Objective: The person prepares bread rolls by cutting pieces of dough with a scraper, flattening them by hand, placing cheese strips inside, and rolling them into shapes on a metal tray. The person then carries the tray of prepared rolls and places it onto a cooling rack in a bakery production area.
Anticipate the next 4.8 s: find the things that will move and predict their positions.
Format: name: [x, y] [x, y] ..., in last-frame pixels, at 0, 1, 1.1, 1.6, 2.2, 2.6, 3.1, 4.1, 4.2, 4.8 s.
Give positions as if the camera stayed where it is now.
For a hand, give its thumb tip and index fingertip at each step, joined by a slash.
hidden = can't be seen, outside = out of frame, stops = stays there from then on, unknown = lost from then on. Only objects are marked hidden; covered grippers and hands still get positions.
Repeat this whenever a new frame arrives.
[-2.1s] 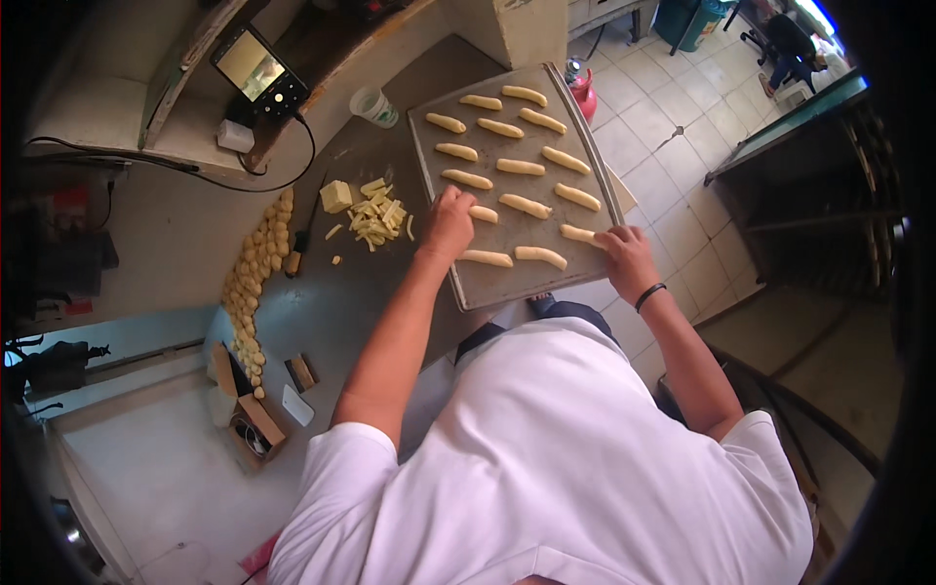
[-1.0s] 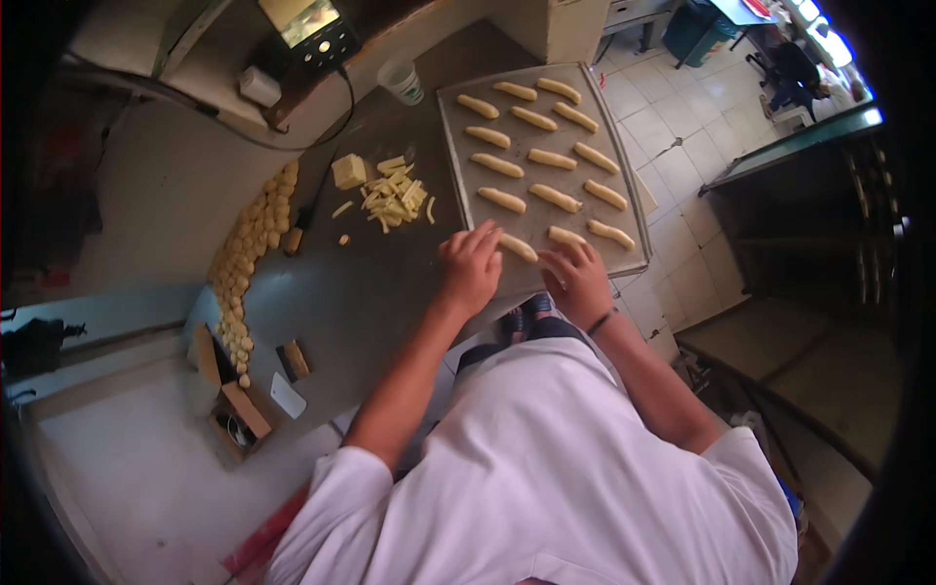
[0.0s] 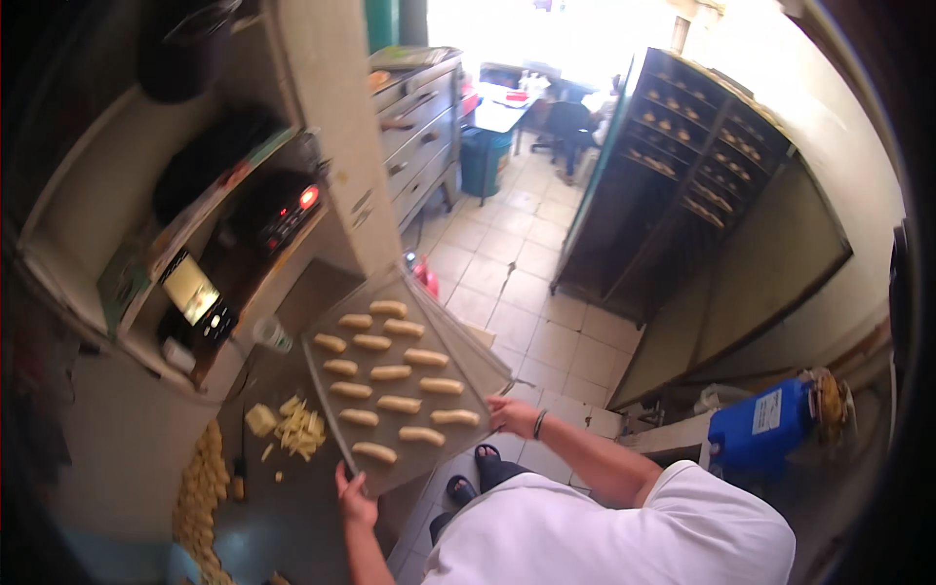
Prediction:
metal tray of shaped rolls: [395, 383] [645, 224] [652, 219] [642, 214] [641, 178] hidden hidden hidden hidden hidden
piece of dough: hidden hidden hidden hidden hidden hidden hidden outside outside [300, 545]
left hand: [360, 479]/[345, 459] [601, 264]/[591, 248] [615, 248]/[607, 235] [602, 240]/[592, 236] [556, 384]/[546, 390] [521, 463]/[514, 464] [474, 538]/[469, 533] outside outside [300, 547]/[298, 543]
right hand: [486, 422]/[470, 406] [643, 292]/[635, 288] [655, 271]/[652, 269] [635, 263]/[635, 263] [610, 235]/[608, 233] [570, 390]/[560, 389] [446, 435]/[430, 431] outside outside [353, 482]/[350, 485]

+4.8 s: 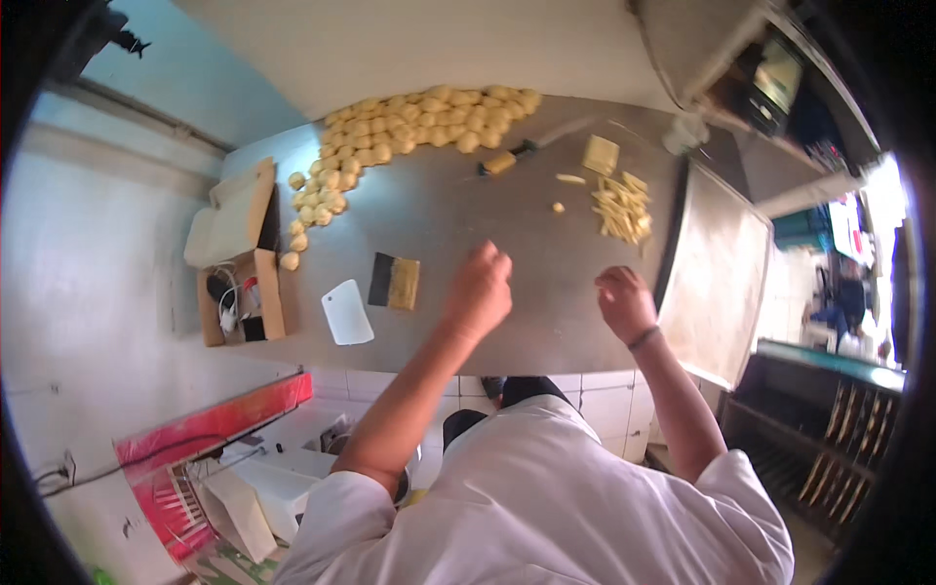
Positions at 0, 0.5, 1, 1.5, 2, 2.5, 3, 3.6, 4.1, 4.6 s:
piece of dough: [487, 273] [586, 292] [590, 303] [590, 303] [590, 303] [590, 303] [590, 303] [585, 300] hidden hidden
piece of dough: hidden [511, 284] [506, 299] [506, 304] [506, 304] [506, 304] [506, 304] [507, 304] hidden hidden
left hand: [490, 276]/[495, 272] [537, 314]/[525, 282] [535, 348]/[522, 314] [602, 342]/[601, 319] [635, 224]/[631, 221] [646, 229]/[646, 212] [569, 337]/[570, 334] [506, 289]/[511, 282] [539, 268]/[542, 251] [549, 289]/[540, 262]
right hand: [603, 295]/[596, 292] [573, 313]/[578, 276] [583, 338]/[584, 309] [635, 224]/[627, 213] [639, 229]/[632, 228] [657, 236]/[648, 238] [601, 342]/[593, 340] [585, 296]/[581, 292] [570, 263]/[568, 249] [566, 290]/[572, 265]

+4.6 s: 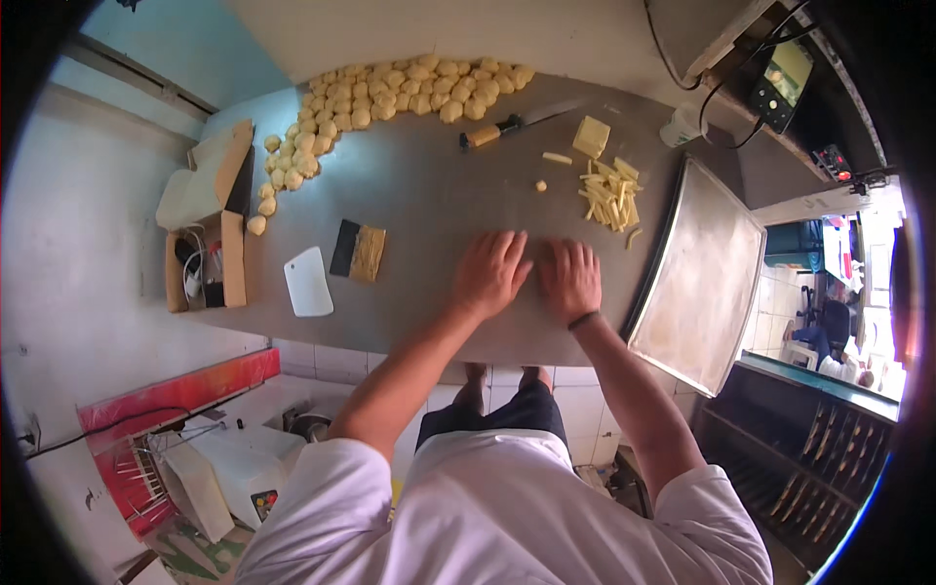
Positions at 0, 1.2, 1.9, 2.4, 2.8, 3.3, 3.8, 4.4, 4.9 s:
piece of dough: hidden [583, 317] [729, 221] stops
piece of dough: hidden [484, 304] [707, 194] stops
piece of dough: hidden hidden hidden hidden [306, 166] [500, 306] [577, 287] stops
piece of dough: hidden hidden hidden hidden [300, 180] [294, 177] [375, 219] [496, 286] [507, 295]
left hand: [527, 272]/[520, 243] [485, 309]/[491, 300] [648, 232]/[663, 216] [488, 286]/[494, 264] [359, 303]/[349, 282] [305, 186]/[298, 175] [506, 290]/[503, 283] [525, 332]/[510, 298] [524, 266]/[525, 243]
right hand: [546, 275]/[554, 250] [597, 327]/[590, 315] [708, 274]/[712, 260] [558, 248]/[549, 231] [330, 184]/[319, 169] [523, 306]/[514, 299] [570, 308]/[564, 295] [550, 348]/[556, 307] [627, 234]/[636, 244]

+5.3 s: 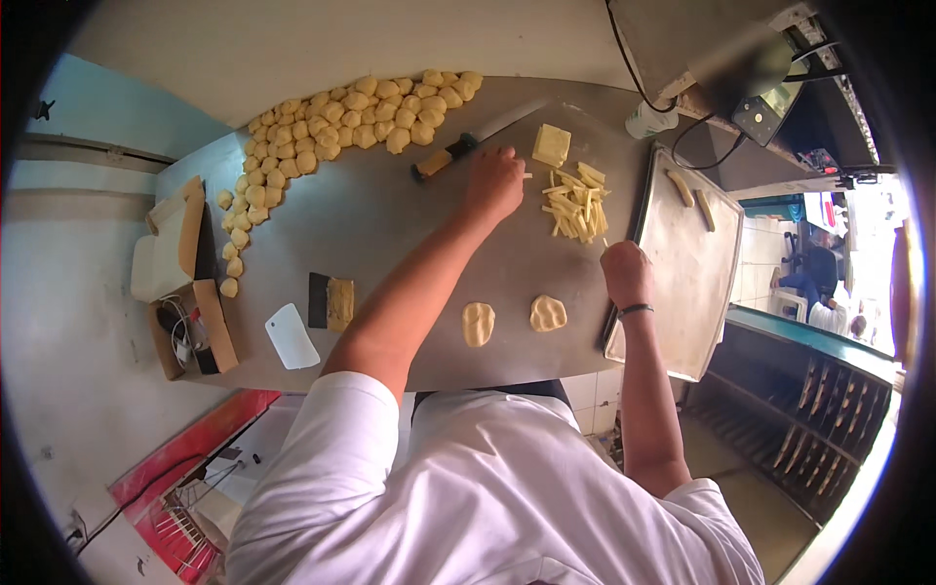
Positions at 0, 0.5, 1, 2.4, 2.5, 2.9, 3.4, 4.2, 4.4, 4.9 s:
piece of dough: [548, 313] [548, 313] [548, 313] hidden hidden hidden hidden [549, 348] [659, 289] [724, 223]
piece of dough: [478, 323] [478, 323] [478, 323] hidden hidden hidden hidden [457, 360] [544, 332] [680, 220]
straight cheese strip: [522, 175] [546, 281] hidden hidden hidden hidden hidden hidden hidden hidden
left hand: [517, 176]/[513, 171] [534, 279]/[539, 280] [522, 347]/[524, 345] [501, 282]/[502, 258] [501, 293]/[502, 269] [505, 296]/[504, 275] [504, 341]/[488, 303] [443, 364]/[446, 353] [528, 330]/[535, 323] [662, 224]/[673, 211]
right hand: [611, 251]/[614, 254] [583, 276]/[575, 252] [557, 349]/[555, 345] [514, 279]/[516, 269] [517, 288]/[519, 278] [521, 289]/[523, 278] [520, 330]/[530, 288] [558, 352]/[550, 339] [663, 293]/[659, 286] [720, 242]/[727, 228]

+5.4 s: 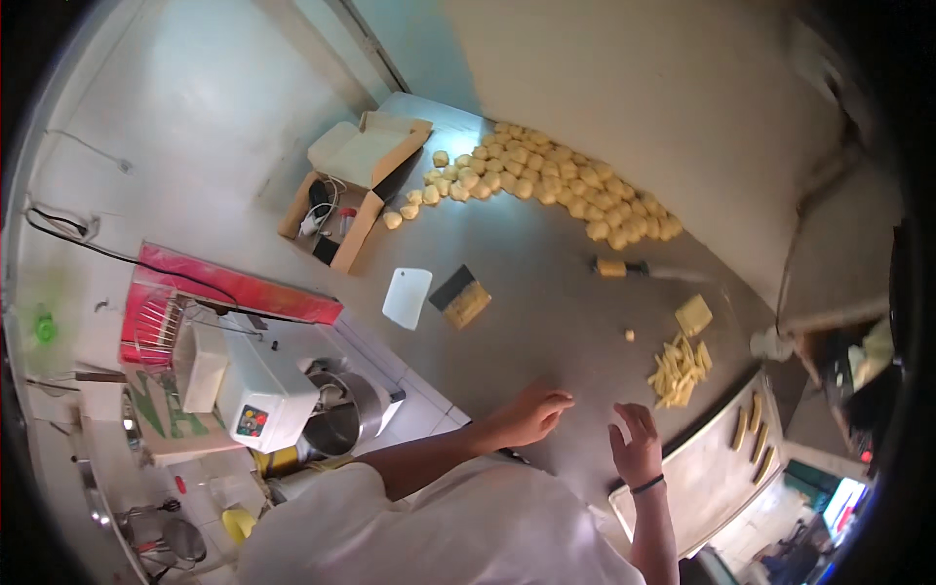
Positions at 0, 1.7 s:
right hand: [617, 425]/[620, 406] [578, 438]/[590, 414]

